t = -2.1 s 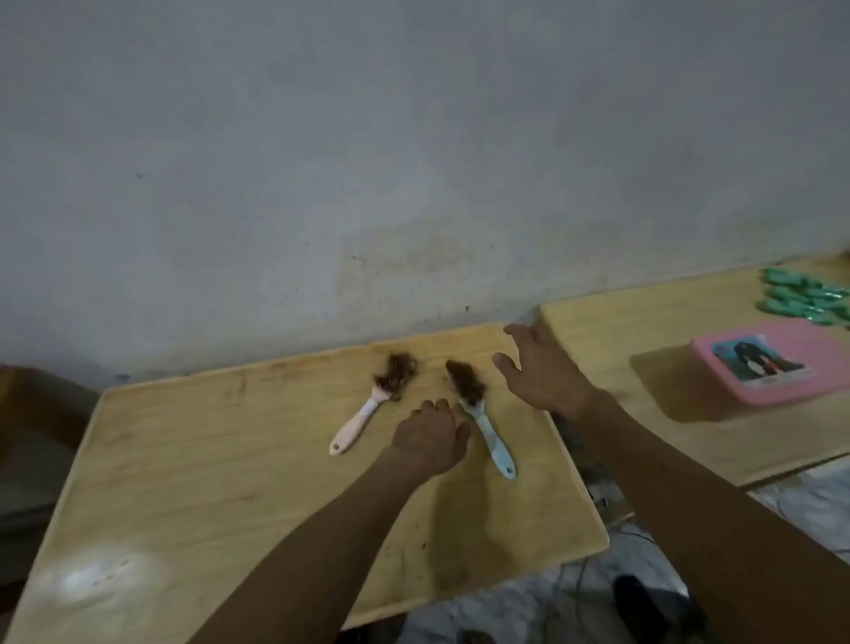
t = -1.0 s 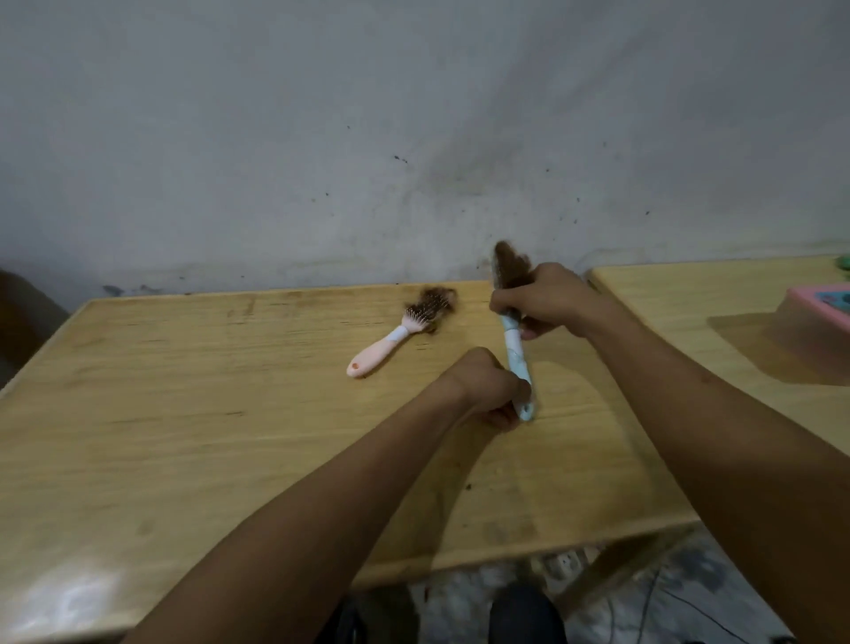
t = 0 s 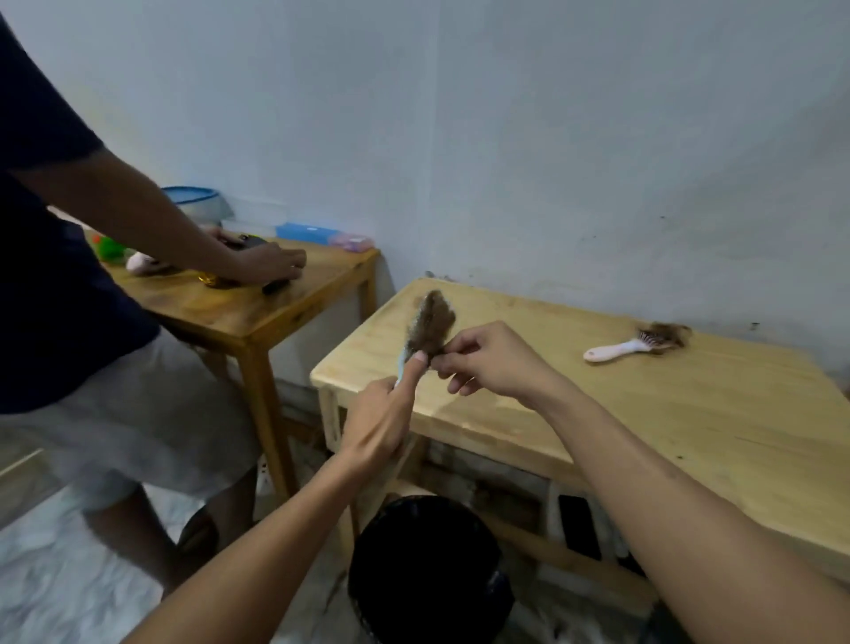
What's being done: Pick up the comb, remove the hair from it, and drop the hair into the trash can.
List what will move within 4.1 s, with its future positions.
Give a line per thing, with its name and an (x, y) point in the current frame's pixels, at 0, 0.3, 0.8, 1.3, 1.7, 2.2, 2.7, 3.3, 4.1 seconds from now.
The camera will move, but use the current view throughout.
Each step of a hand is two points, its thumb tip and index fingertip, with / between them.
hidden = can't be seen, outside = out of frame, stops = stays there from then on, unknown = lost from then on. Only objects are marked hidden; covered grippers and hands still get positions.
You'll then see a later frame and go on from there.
light blue hairbrush: (405, 361) (383, 443) (363, 517) (345, 531) (387, 520) (361, 499) (396, 496) (383, 503) (376, 502)
brown hair clump: (432, 325) (413, 409) (390, 493) (361, 499) (412, 502) (378, 477) (416, 483) (399, 489) (391, 488)
left hand: (419, 347)/(417, 406) (398, 426)/(383, 487) (369, 534)/(366, 551) (348, 537)/(348, 560) (392, 522)/(385, 546) (364, 506)/(365, 533) (397, 507)/(390, 537) (385, 509)/(378, 539) (376, 512)/(370, 536)
right hand: (436, 363)/(440, 370) (419, 445)/(426, 453) (414, 512)/(413, 525) (446, 523)/(442, 531) (430, 535)/(432, 508) (462, 524)/(461, 532) (432, 510)/(428, 506) (424, 541)/(423, 499) (434, 530)/(436, 503)

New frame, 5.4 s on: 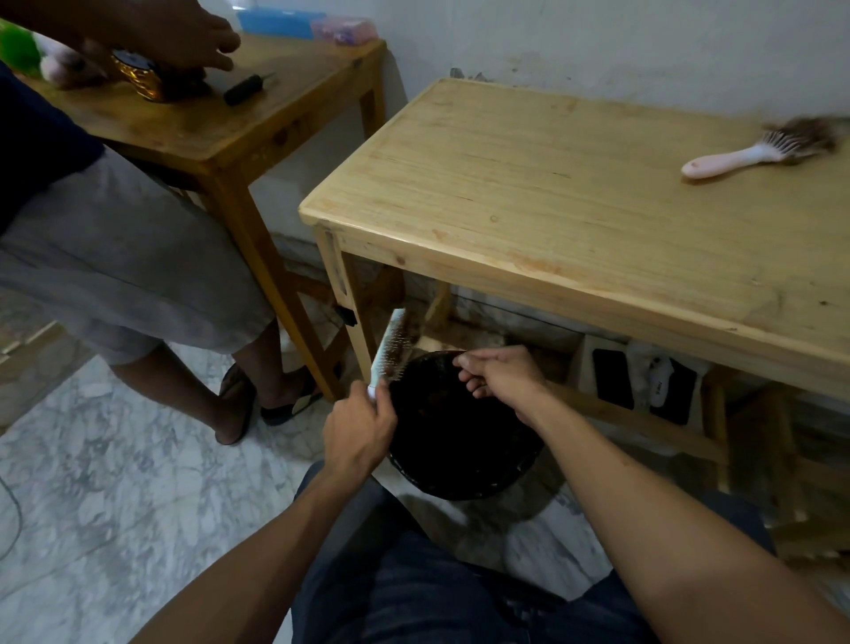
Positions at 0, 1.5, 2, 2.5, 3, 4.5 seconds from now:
light blue hairbrush: (380, 370) (398, 391) (408, 387) (404, 387) (401, 381) (381, 370)
brown hair clump: (394, 355) (418, 376) (427, 372) (424, 379) (420, 369) (396, 359)
left hand: (382, 378)/(374, 399) (392, 394)/(381, 431) (404, 388)/(391, 418) (401, 390)/(387, 411) (397, 383)/(384, 409) (378, 376)/(366, 399)
right hand: (464, 361)/(456, 363) (500, 324)/(494, 332) (454, 382)/(459, 338) (468, 350)/(467, 347) (456, 379)/(459, 339) (479, 348)/(476, 347)

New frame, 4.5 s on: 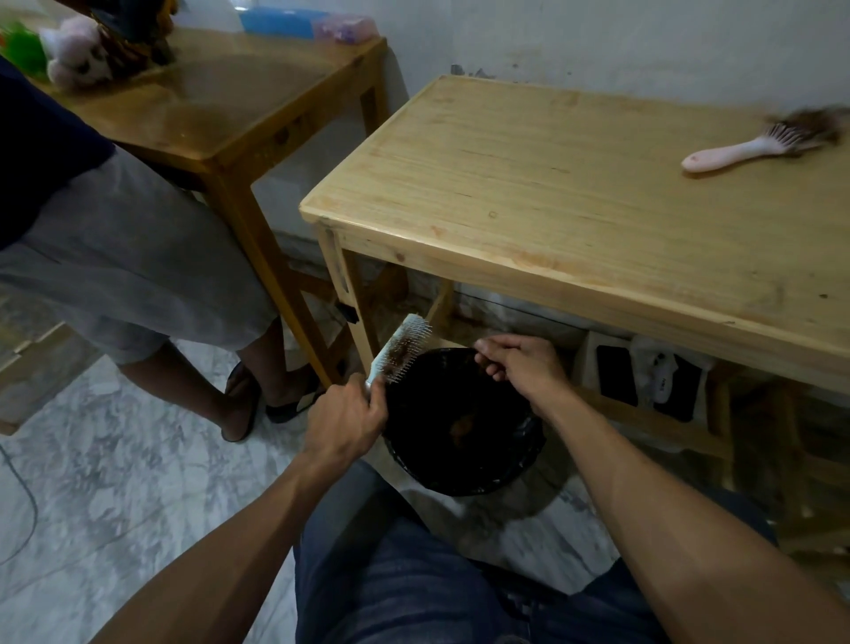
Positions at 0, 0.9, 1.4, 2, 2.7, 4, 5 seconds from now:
light blue hairbrush: (382, 367) (400, 375) (409, 370) (407, 372) (403, 373) (413, 370) (433, 367)
brown hair clump: (397, 356) (420, 363) (427, 363) (422, 368) (416, 367) (429, 368) hidden
left hand: (379, 373)/(368, 395) (395, 377)/(380, 389) (407, 376)/(393, 389) (406, 378)/(394, 401) (399, 377)/(386, 393) (413, 376)/(400, 393) (428, 395)/(417, 391)
right hand: (480, 344)/(477, 343) (473, 337)/(470, 351) (463, 336)/(461, 347) (493, 359)/(484, 360) (495, 347)/(487, 343) (481, 349)/(480, 352) (435, 370)/(446, 375)

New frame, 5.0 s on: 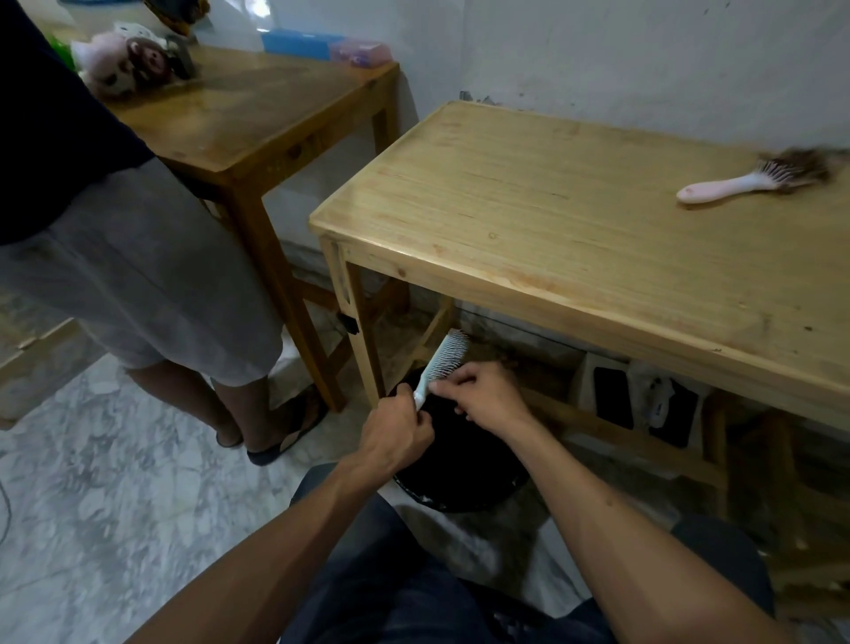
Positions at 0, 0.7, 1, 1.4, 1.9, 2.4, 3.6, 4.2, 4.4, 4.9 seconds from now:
light blue hairbrush: (429, 380) (429, 389) (412, 385) (405, 388) (417, 387) (405, 384) (426, 382) (427, 380) (424, 378) (412, 395)
left hand: (423, 408)/(412, 403) (424, 416)/(426, 416) (407, 408)/(407, 414) (404, 411)/(396, 413) (410, 408)/(402, 396) (394, 405)/(386, 392) (418, 403)/(411, 397) (421, 405)/(414, 400) (415, 400)/(408, 393) (412, 422)/(404, 417)
right hand: (430, 383)/(441, 388) (457, 394)/(454, 362) (465, 371)/(456, 372) (470, 388)/(472, 368) (452, 366)/(456, 365) (467, 372)/(460, 370) (456, 345)/(465, 332) (456, 365)/(455, 358) (476, 369)/(466, 364) (444, 353)/(449, 341)

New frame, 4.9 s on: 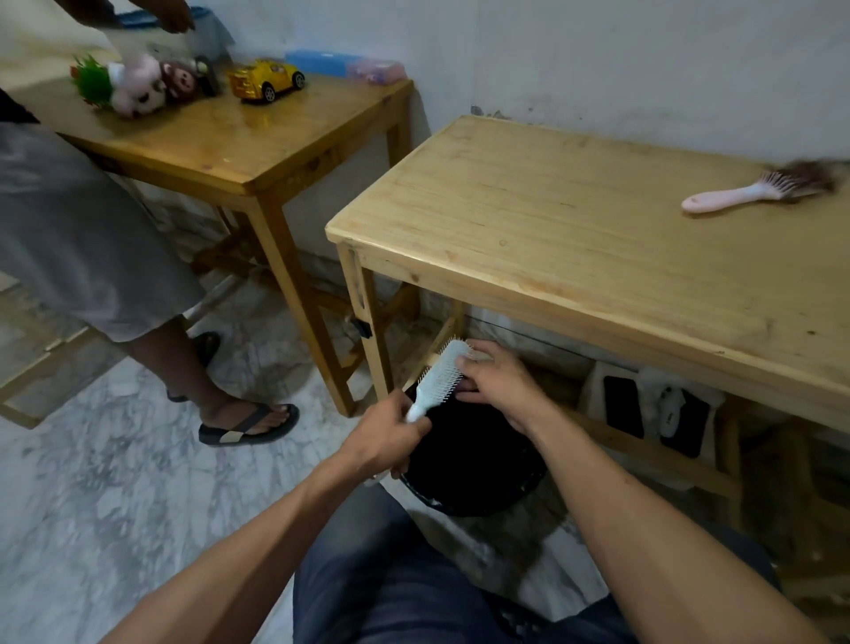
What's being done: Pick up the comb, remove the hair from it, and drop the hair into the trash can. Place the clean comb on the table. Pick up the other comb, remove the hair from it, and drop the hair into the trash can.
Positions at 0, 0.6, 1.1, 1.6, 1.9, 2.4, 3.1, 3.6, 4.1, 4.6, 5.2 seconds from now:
light blue hairbrush: (425, 396) (360, 337) (405, 187) (512, 149) (529, 151) (540, 150) stops
pink hairbrush: (756, 193) (756, 193) (756, 193) (756, 193) (756, 193) (756, 193) (756, 193) (744, 195) (677, 182) (505, 252) (432, 422)
brown hair clump: (804, 179) (804, 179) (804, 179) (804, 179) (804, 179) (804, 179) (795, 183) (788, 186) (732, 137) (553, 195) (461, 388)
left hand: (424, 422)/(416, 418) (351, 373)/(347, 364) (393, 214)/(389, 194) (501, 167)/(495, 163) (524, 164)/(515, 167) (545, 160)/(530, 157) (650, 138)/(615, 132) (729, 198)/(704, 199) (655, 211)/(656, 201) (529, 252)/(506, 271) (440, 423)/(417, 445)
right hand: (456, 356)/(461, 345) (407, 285)/(408, 281) (474, 122)/(470, 132) (535, 111)/(544, 116) (543, 124)/(555, 132) (555, 124)/(566, 131) (682, 92)/(691, 99) (779, 157)/(786, 178) (761, 97)/(752, 117) (569, 157)/(571, 167) (482, 371)/(476, 378)

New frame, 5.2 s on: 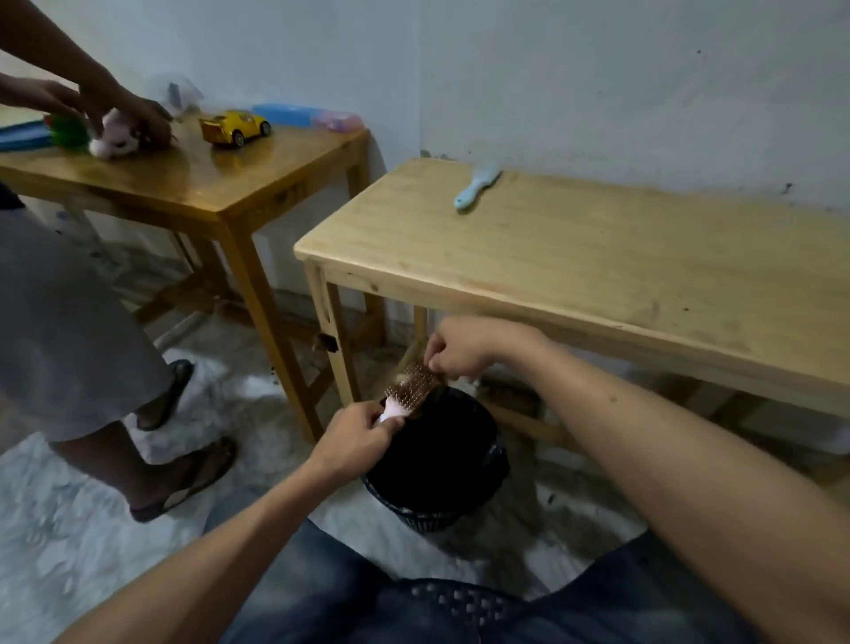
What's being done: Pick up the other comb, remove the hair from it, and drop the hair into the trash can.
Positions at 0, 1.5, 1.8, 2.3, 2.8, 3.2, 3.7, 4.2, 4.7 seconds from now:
pink hairbrush: (393, 412) (380, 407) (386, 394) (394, 393) (390, 397) (382, 397) (393, 397) (350, 393) (395, 384)
brown hair clump: (418, 380) (390, 380) (395, 363) (412, 363) (408, 369) (402, 368) (414, 371) (368, 371) (414, 362)
left hand: (401, 412)/(380, 434) (388, 410)/(382, 432) (393, 398)/(387, 418) (398, 399)/(387, 414) (392, 404)/(382, 418) (381, 405)/(371, 419) (392, 405)/(380, 408) (349, 403)/(341, 419) (392, 394)/(384, 396)
right hand: (435, 362)/(431, 370) (457, 391)/(460, 402) (471, 406)/(471, 413) (439, 383)/(436, 385) (450, 404)/(440, 392) (439, 385)/(433, 390) (425, 381)/(429, 389) (441, 394)/(441, 402) (412, 396)/(410, 392)

